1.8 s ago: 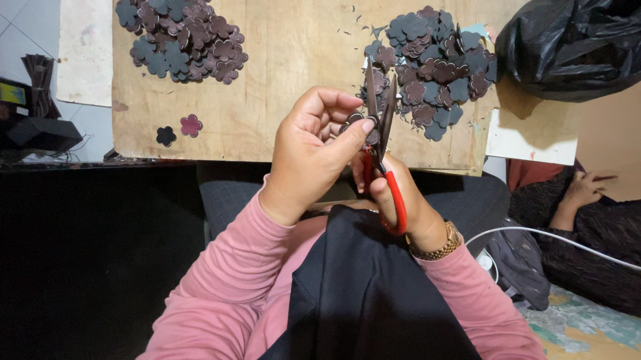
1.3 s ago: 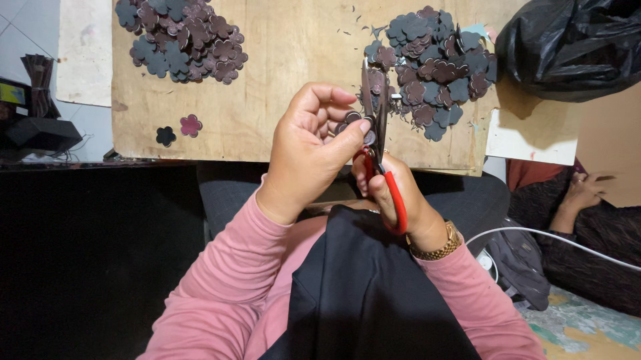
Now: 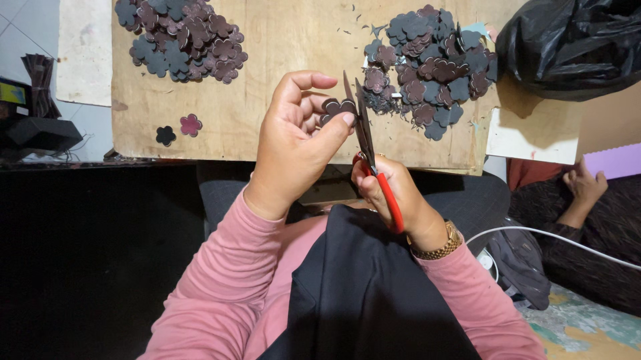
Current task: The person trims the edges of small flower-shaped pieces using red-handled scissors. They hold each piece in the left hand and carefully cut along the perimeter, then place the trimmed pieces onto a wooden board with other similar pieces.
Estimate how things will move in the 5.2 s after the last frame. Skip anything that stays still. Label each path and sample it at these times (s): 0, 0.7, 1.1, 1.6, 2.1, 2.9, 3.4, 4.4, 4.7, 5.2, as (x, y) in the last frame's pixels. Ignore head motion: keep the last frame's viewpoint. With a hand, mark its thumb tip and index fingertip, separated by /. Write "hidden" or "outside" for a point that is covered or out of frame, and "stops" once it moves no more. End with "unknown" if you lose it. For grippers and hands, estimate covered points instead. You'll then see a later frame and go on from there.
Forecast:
dark brown flower-shaped piece: (339, 113) (346, 112) (347, 113) (350, 116) (347, 112) (358, 122) (354, 121) (368, 133) stops
left hand: (348, 119)/(331, 81) (353, 120)/(335, 83) (355, 121)/(336, 82) (356, 124)/(338, 86) (352, 124)/(332, 85) (360, 122)/(358, 110) (352, 124)/(352, 113) (363, 128)/(358, 125) stops
right hand: (366, 181)/(360, 186) (370, 189)/(358, 176) (371, 193)/(355, 175) (371, 186)/(360, 177) (371, 184)/(363, 183) (383, 188)/(351, 170) (378, 189)/(350, 177) (373, 191)/(349, 172) (373, 192)/(350, 167) (376, 185)/(352, 168)

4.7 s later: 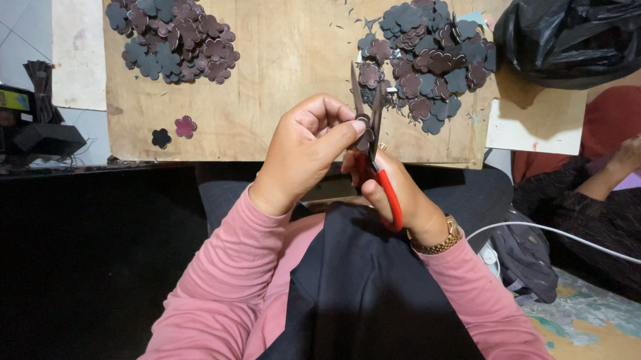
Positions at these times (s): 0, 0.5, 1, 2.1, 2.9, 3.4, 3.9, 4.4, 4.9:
dark brown flower-shaped piece: (362, 130) (366, 129) (368, 130) (353, 127) (343, 122) (336, 117) (335, 108) (338, 113) (341, 114)
left hand: (357, 124)/(353, 123) (360, 127)/(356, 125) (363, 128)/(359, 126) (354, 122)/(353, 116) (349, 119)/(348, 112) (345, 117)/(337, 104) (339, 114)/(326, 87) (345, 120)/(328, 90) (347, 121)/(331, 92)
right hand: (367, 189)/(346, 164) (370, 182)/(348, 165) (374, 187)/(350, 166) (371, 181)/(358, 176) (365, 179)/(354, 174) (361, 172)/(357, 178) (365, 175)/(354, 181) (368, 183)/(350, 176) (367, 176)/(353, 177)

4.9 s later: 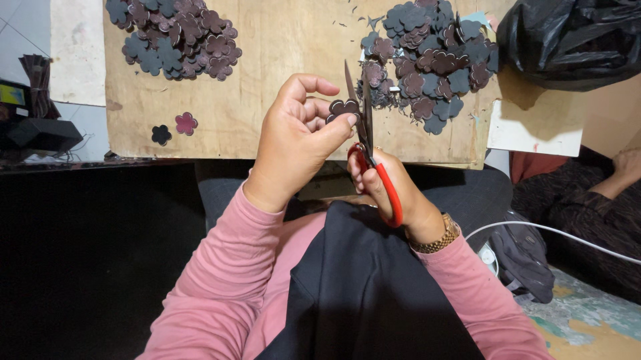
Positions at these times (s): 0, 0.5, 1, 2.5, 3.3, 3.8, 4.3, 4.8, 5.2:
dark brown flower-shaped piece: (344, 113) (340, 109) (335, 106) (359, 126) (365, 127) (366, 129) (360, 131) (365, 128) (358, 128)
left hand: (350, 120)/(334, 90) (346, 117)/(328, 86) (339, 113)/(319, 81) (353, 123)/(347, 119) (361, 125)/(348, 122) (362, 126)/(359, 112) (355, 123)/(345, 110) (362, 121)/(345, 112) (356, 122)/(342, 104)
right hand: (370, 175)/(354, 176) (367, 174)/(354, 176) (364, 175)/(358, 183) (373, 181)/(345, 167) (380, 184)/(349, 168) (372, 174)/(353, 166) (369, 180)/(350, 169) (370, 172)/(353, 169) (367, 174)/(354, 175)

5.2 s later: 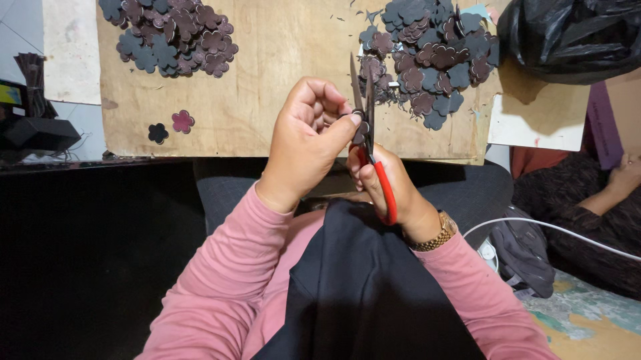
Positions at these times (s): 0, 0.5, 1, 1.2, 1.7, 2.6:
dark brown flower-shaped piece: (357, 125) (339, 117) (348, 119) (348, 120) (348, 121) (342, 114)
left hand: (355, 119)/(340, 101) (344, 117)/(333, 85) (349, 120)/(338, 87) (350, 119)/(338, 87) (351, 120)/(338, 90) (349, 115)/(347, 106)
right hand: (366, 172)/(354, 172) (354, 162)/(354, 171) (370, 178)/(345, 165) (368, 178)/(347, 165) (365, 171)/(351, 168) (365, 178)/(342, 168)

